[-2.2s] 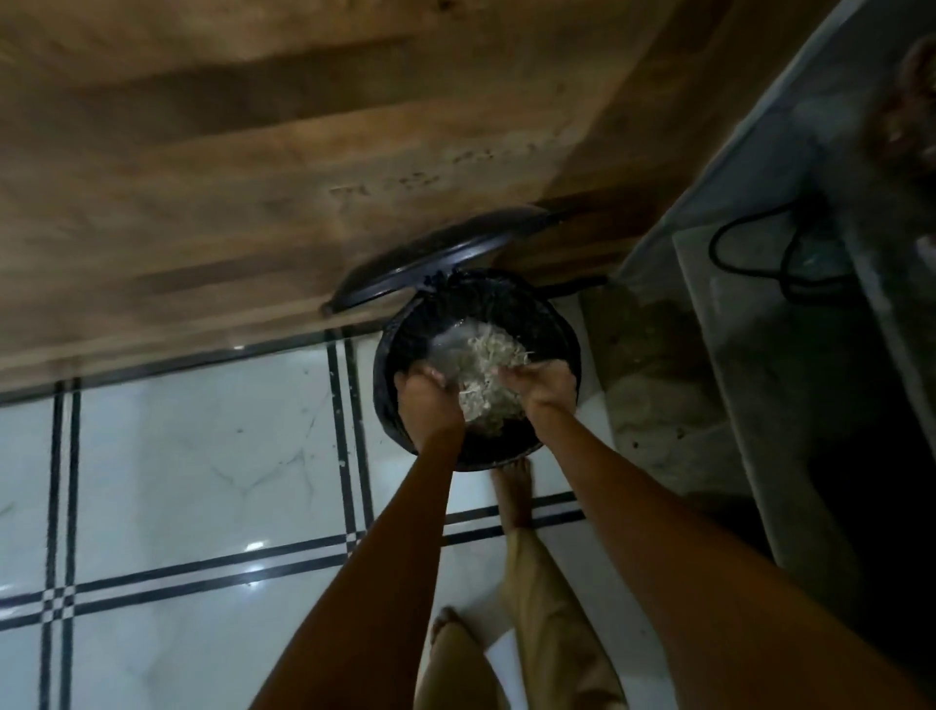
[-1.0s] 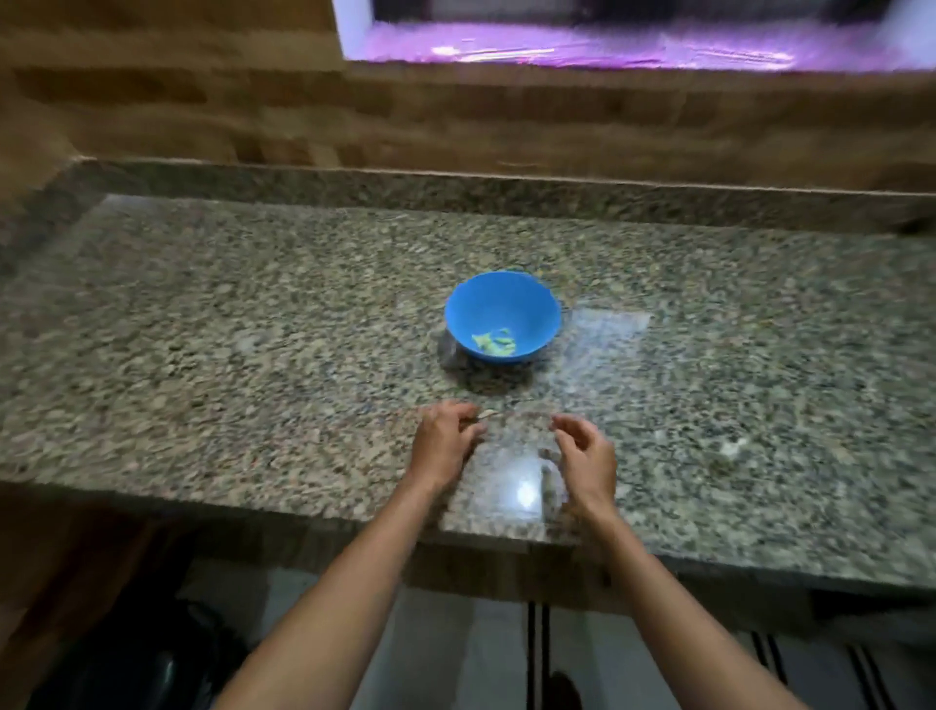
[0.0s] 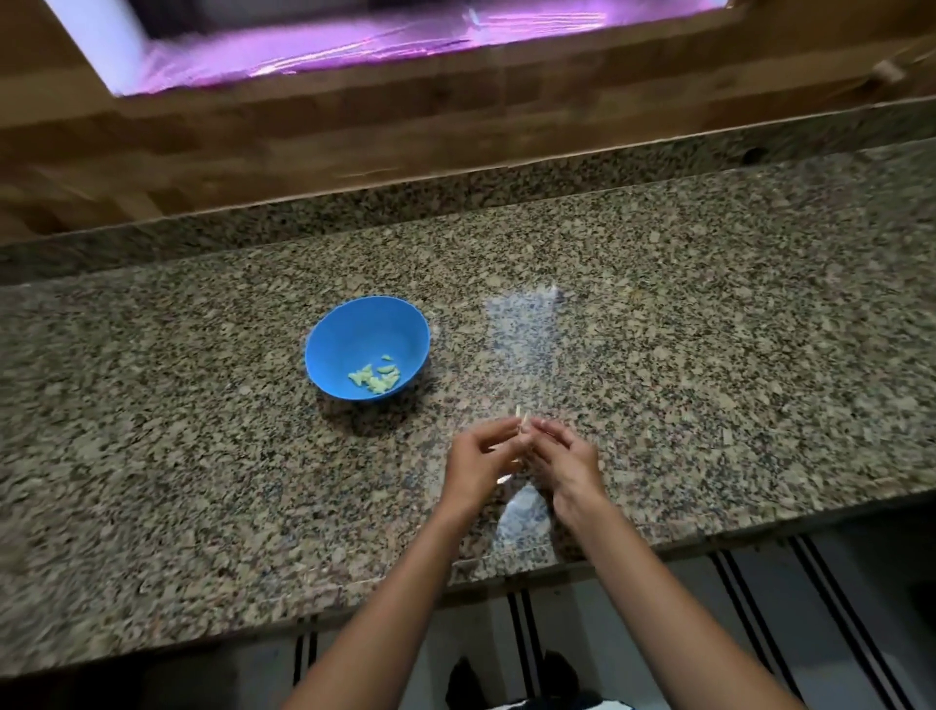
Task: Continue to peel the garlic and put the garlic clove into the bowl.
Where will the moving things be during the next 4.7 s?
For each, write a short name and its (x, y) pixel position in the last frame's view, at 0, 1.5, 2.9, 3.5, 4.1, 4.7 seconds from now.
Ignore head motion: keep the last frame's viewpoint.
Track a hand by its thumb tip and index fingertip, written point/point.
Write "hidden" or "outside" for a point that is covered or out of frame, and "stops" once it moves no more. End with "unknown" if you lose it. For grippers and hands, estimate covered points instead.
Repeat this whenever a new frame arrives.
garlic bulb remnant with stalk: (522, 425) (521, 437) (530, 444) stops
garlic clove: hidden (443, 441) hidden (464, 441) (458, 453) (458, 465)
left hand: (528, 442)/(522, 421) (446, 448)/(444, 446) (474, 459)/(471, 464) (460, 438)/(458, 450) (452, 442)/(452, 461) (453, 471)/(460, 477)
right hand: (522, 431)/(525, 422) (520, 447)/(527, 422) (495, 452)/(485, 443) (465, 441)/(462, 442) (460, 453)/(457, 472) (486, 464)/(479, 465)

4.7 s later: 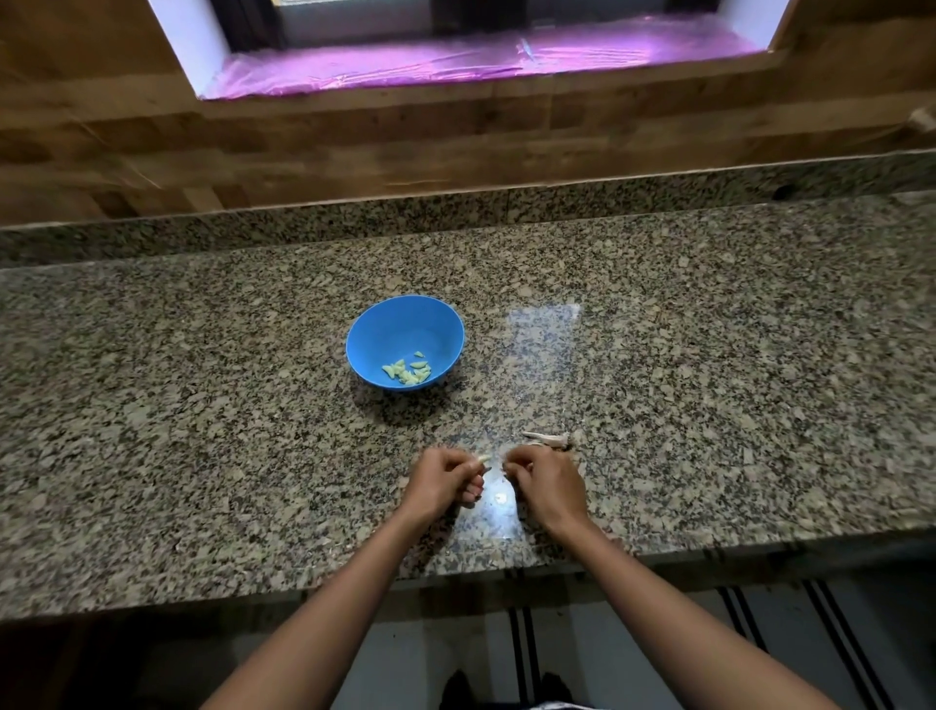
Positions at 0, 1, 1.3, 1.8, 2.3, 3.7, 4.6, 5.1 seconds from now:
garlic clove: (483, 460) (484, 439) (492, 449) (489, 456) (492, 455) (484, 456) (480, 460) (473, 460)
left hand: (477, 465)/(483, 472) (477, 452)/(482, 461) (468, 449)/(472, 449) (486, 454)/(483, 438) (494, 468)/(491, 442) (482, 455)/(485, 470) (479, 462)/(480, 458) (472, 469)/(471, 451)
right hand: (509, 461)/(503, 461) (486, 437)/(481, 446) (493, 452)/(490, 464) (489, 454)/(485, 456) (499, 454)/(488, 463) (493, 442)/(490, 453) (480, 458)/(477, 449) (482, 458)/(477, 456)

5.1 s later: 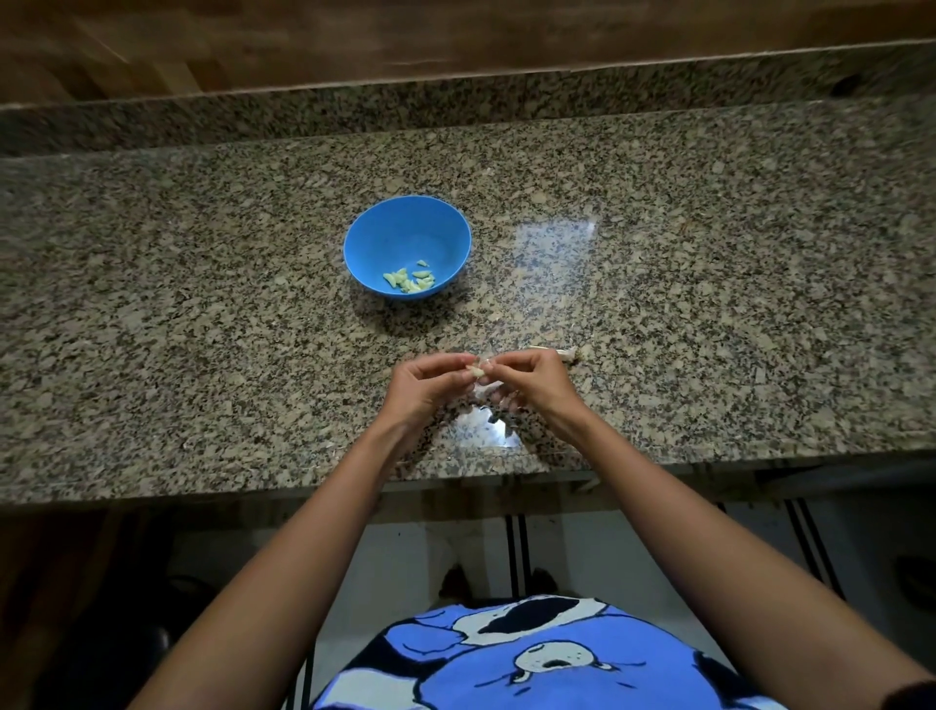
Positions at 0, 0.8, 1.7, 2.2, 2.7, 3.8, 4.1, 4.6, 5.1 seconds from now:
garlic clove: (477, 370) (481, 373) (387, 366) stops
bits of garlic skin: hidden hidden (538, 375) (597, 400) (568, 407) (660, 396) (684, 419) (595, 399) (516, 399)
left hand: (475, 379)/(475, 362) (479, 380)/(480, 364) (380, 369)/(378, 347) (576, 417)/(575, 375) (497, 390)/(502, 385) (566, 364)/(552, 321) (650, 395)/(652, 361) (434, 444)/(466, 444) (483, 380)/(492, 370)
right hand: (486, 369)/(481, 367) (479, 375)/(477, 373) (509, 371)/(512, 368) (599, 370)/(590, 375) (561, 396)/(551, 386) (664, 371)/(651, 361) (687, 394)/(675, 383) (594, 376)/(582, 367) (512, 376)/(500, 372)

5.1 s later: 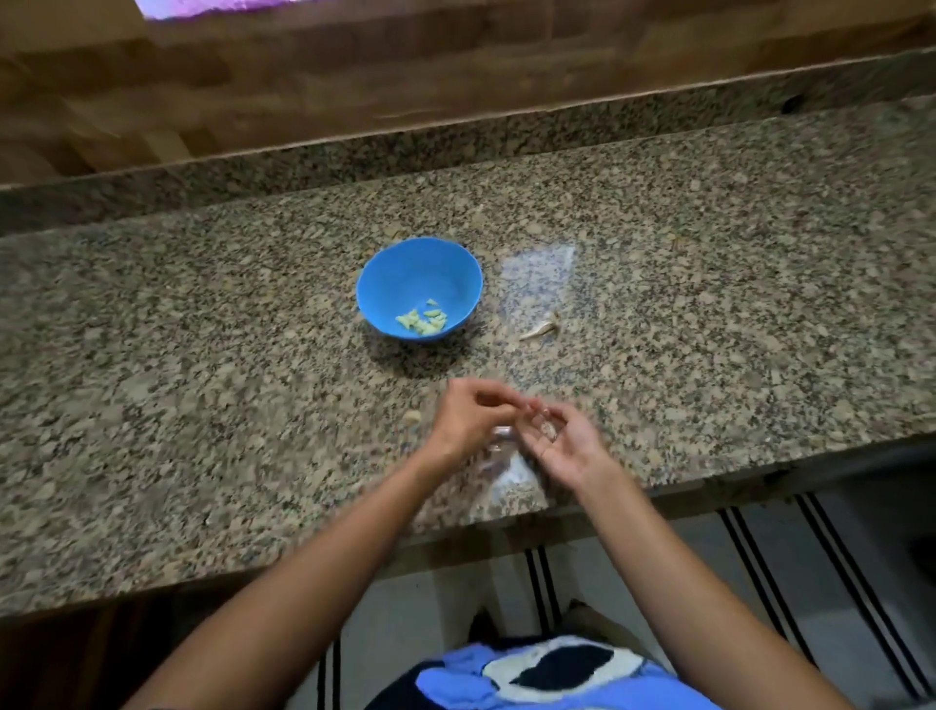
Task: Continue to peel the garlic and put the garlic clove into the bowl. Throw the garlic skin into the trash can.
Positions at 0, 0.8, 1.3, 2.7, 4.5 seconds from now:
bits of garlic skin: (548, 427) (624, 219) (636, 230) (154, 693) outside
left hand: (514, 412)/(522, 401) (506, 194)/(466, 192) (596, 193)/(586, 176) outside outside
right hand: (540, 405)/(529, 402) (616, 209)/(612, 199) (632, 213)/(623, 207) (124, 684)/outside outside

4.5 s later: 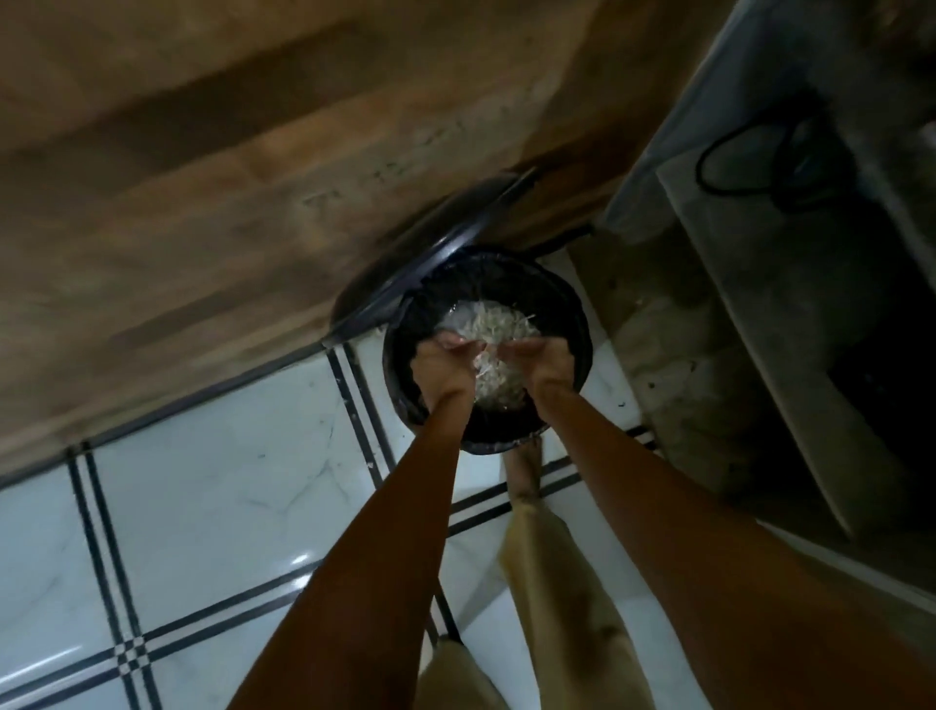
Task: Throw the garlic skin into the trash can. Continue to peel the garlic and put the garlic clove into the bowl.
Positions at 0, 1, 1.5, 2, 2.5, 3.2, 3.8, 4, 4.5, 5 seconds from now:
left hand: (474, 343)/(466, 346) (472, 367)/(484, 353) unknown
right hand: (531, 315)/(520, 345) (542, 360)/(540, 360) unknown

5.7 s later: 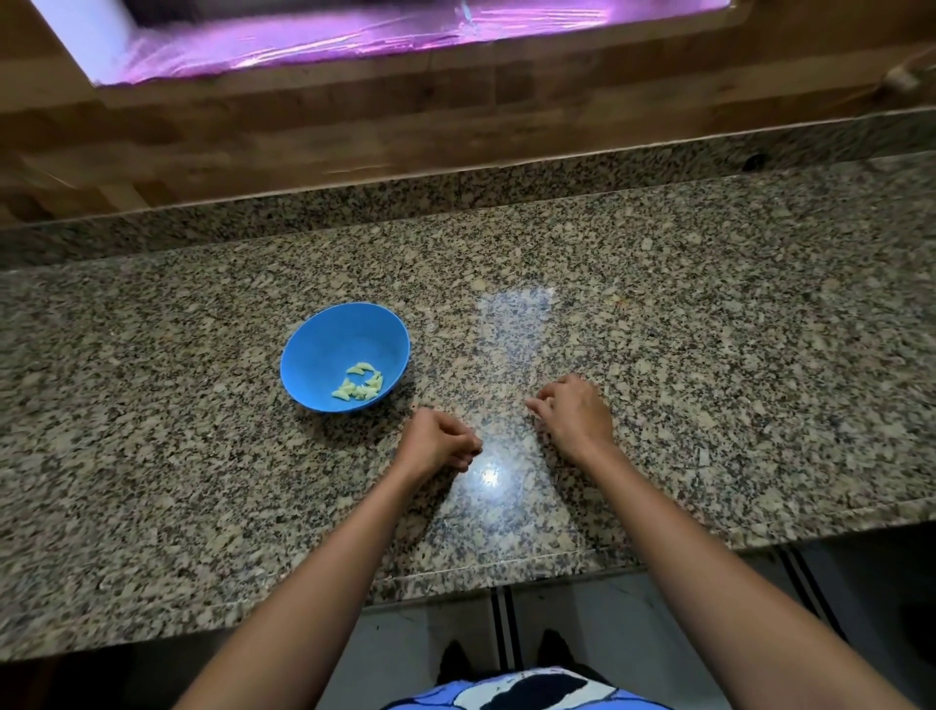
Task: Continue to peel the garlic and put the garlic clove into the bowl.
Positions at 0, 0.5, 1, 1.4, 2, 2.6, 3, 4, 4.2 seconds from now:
garlic bulb remnant with stalk: (549, 420) (582, 416) stops
garlic clove: (478, 445) (481, 438) (475, 424) (479, 429) (476, 432) (474, 427) (475, 429) (468, 444) (468, 455)
left hand: (476, 441)/(472, 443) (476, 436)/(473, 440) (475, 424)/(474, 421) (475, 426)/(481, 426) (474, 429)/(470, 450) (466, 425)/(470, 439) (465, 427)/(465, 440) (454, 441)/(458, 446) (457, 448)/(457, 455)
right hand: (528, 401)/(541, 398) (510, 411)/(506, 398) (475, 425)/(466, 429) (482, 430)/(474, 439) (481, 420)/(490, 435) (482, 424)/(479, 440) (488, 426)/(479, 432) (476, 438)/(469, 442) (476, 445)/(471, 458)

